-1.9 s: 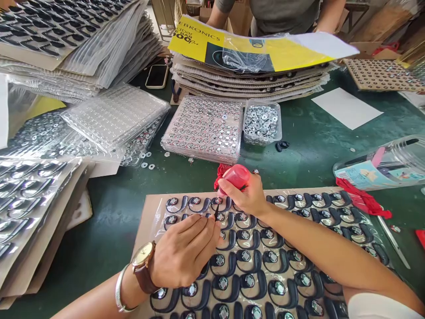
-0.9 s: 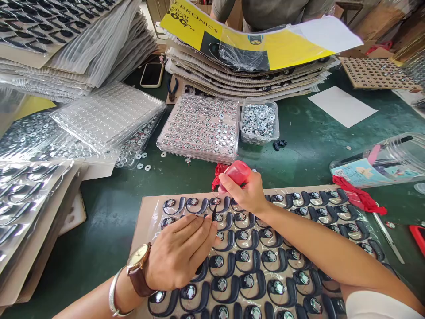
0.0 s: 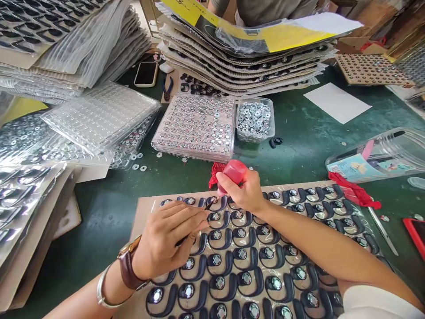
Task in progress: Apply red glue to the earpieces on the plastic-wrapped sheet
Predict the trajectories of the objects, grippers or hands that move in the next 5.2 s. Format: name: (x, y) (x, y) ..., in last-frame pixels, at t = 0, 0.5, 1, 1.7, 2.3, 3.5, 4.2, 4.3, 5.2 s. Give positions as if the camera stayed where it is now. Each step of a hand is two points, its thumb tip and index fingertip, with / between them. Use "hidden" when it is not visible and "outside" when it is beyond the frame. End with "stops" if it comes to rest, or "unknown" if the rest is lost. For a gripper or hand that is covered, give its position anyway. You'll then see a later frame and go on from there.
red glue squeeze bottle: (232, 175) (231, 172) (234, 195) (235, 194) (237, 191) hidden (235, 216) (237, 214) (239, 209)
black tweezers: (196, 218) (190, 224) (209, 238) (212, 238) (211, 236) (199, 240) (213, 261) (214, 260) (211, 258)
left hand: (198, 223)/(211, 218) (195, 221)/(206, 219) (210, 267)/(216, 252) (216, 271)/(219, 256) (212, 266)/(217, 252) (195, 254)/(207, 248) (213, 308)/(219, 288) (213, 305)/(218, 287) (208, 293)/(216, 279)
right hand: (219, 177)/(224, 188) (214, 180)/(223, 187) (218, 202)/(222, 203) (219, 200)/(225, 201) (222, 195)/(228, 201) unknown

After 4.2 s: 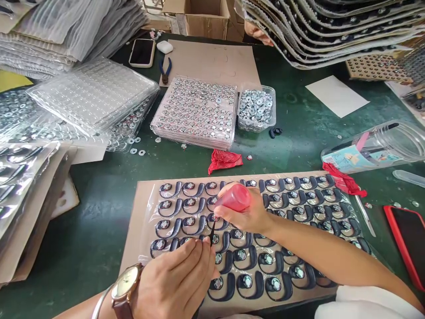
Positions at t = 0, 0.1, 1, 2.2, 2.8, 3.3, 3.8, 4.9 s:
red glue squeeze bottle: (234, 198) (235, 197) (238, 192) (240, 209) (236, 224) (236, 222) (237, 220) (237, 228)
black tweezers: (211, 238) (211, 238) (210, 235) (205, 266) (211, 273) (211, 274) (211, 274) (194, 281)
left hand: (211, 277)/(216, 261) (211, 275)/(216, 260) (207, 265)/(214, 253) (200, 295)/(209, 279) (215, 310)/(221, 298) (213, 308)/(219, 299) (213, 306)/(220, 297) (197, 282)/(209, 282)
right hand: (215, 211)/(221, 204) (216, 207)/(221, 200) (222, 198)/(229, 204) (222, 222)/(229, 221) (218, 241)/(224, 233) (218, 234)/(224, 230) (220, 231)/(224, 224) (219, 246)/(225, 237)

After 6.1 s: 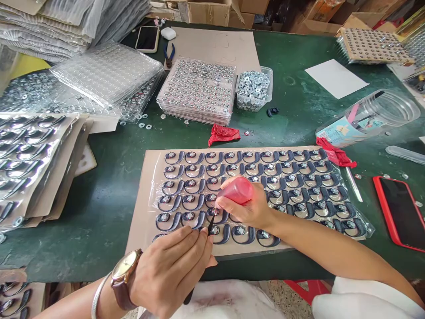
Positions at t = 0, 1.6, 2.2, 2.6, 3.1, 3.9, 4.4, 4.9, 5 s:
red glue squeeze bottle: (236, 192) (237, 193) (245, 202) (241, 181) (261, 189) (236, 218) (238, 217) (242, 211) (242, 210)
black tweezers: (208, 232) (205, 223) (184, 224) (206, 256) (210, 257) stops
left hand: (208, 255)/(212, 246) (198, 238)/(209, 234) (191, 220)/(201, 221) (204, 282)/(212, 269) (208, 284)/(216, 270) (213, 295)/(214, 283) (209, 287)/(214, 277) (206, 285)/(212, 276) (206, 285)/(212, 276)
right hand: (217, 203)/(223, 196) (220, 202)/(224, 202) (221, 226)/(228, 205) (233, 203)/(234, 198) (258, 206)/(250, 198) (219, 234)/(224, 222) (221, 232)/(226, 219) (226, 222)/(229, 213) (226, 219)/(230, 211)

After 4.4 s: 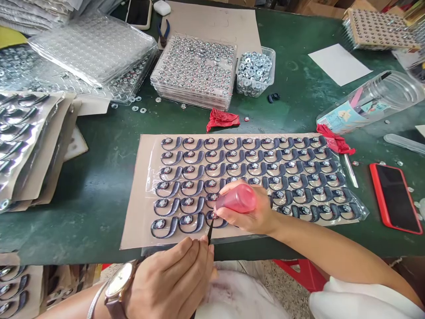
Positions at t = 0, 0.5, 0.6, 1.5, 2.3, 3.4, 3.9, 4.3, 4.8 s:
red glue squeeze bottle: (236, 198) (241, 193) (240, 192) (242, 192) (237, 206) (378, 156) (347, 151) (369, 150) (239, 168)
black tweezers: (209, 237) (209, 237) (208, 237) (206, 235) (198, 234) hidden hidden hidden (176, 240)
left hand: (207, 265)/(211, 256) (204, 264)/(209, 256) (203, 264)/(209, 255) (204, 260)/(210, 246) (193, 238)/(207, 236) unknown
right hand: (219, 213)/(224, 200) (224, 203)/(227, 195) (224, 201)/(228, 194) (226, 200)/(231, 203) (217, 227)/(224, 208) (389, 142)/(366, 163) (357, 137)/(337, 151) (381, 135)/(362, 154) (235, 167)/(226, 172)

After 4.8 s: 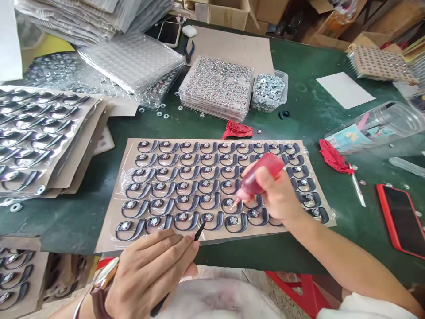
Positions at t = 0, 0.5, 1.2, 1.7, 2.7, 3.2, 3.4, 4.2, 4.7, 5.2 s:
red glue squeeze bottle: (260, 175) (229, 197) (233, 194) (231, 196) (232, 199) (251, 186) (248, 171) (221, 177) (224, 171) (223, 172)
black tweezers: (197, 237) (201, 238) (201, 238) (200, 238) (196, 229) (194, 228) (193, 226) (197, 213) stops
left hand: (188, 263)/(200, 250) (199, 267)/(205, 252) (197, 266)/(204, 252) (195, 267)/(202, 253) (187, 240)/(200, 238) (186, 242)/(198, 238) (187, 245)/(199, 238) (197, 234)/(201, 225) stops
right hand: (258, 173)/(246, 178) (212, 212)/(215, 200) (216, 203)/(220, 196) (212, 205)/(219, 201) (213, 213)/(222, 213) (238, 200)/(234, 191) (235, 179)/(234, 179) (205, 188)/(213, 185) (209, 178)/(213, 173) (207, 179)/(212, 177)

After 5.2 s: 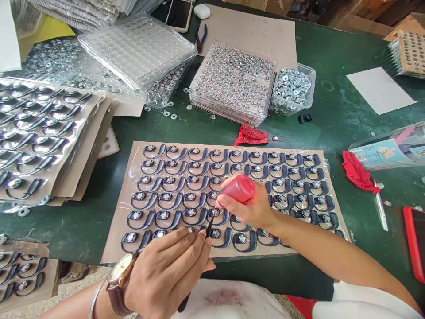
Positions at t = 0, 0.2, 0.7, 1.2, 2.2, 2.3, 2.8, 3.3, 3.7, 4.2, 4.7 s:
red glue squeeze bottle: (237, 190) (239, 189) (239, 191) (239, 189) (236, 172) (234, 174) (238, 173) (236, 172) (238, 171) (235, 175) (232, 169)
black tweezers: (207, 233) (207, 234) (205, 233) (198, 226) (206, 210) (206, 209) (207, 210) (207, 209) (205, 206) (199, 196) (189, 197)
left hand: (206, 259)/(212, 249) (205, 259)/(211, 248) (204, 254)/(211, 243) (194, 234)/(205, 232) (206, 231)/(212, 219) (206, 234)/(212, 220) (204, 232)/(213, 221) (204, 233)/(212, 220) (204, 225)/(212, 215) (197, 203)/(208, 201) (193, 197)/(203, 197)
right hand: (219, 198)/(224, 194) (222, 195)/(227, 201) (221, 198)/(227, 203) (223, 201)/(226, 197) (217, 184)/(222, 175) (215, 185)/(221, 179) (220, 180)/(226, 177) (219, 178)/(224, 177) (221, 175)/(225, 181) (218, 182)/(225, 188) (214, 186)/(222, 183)

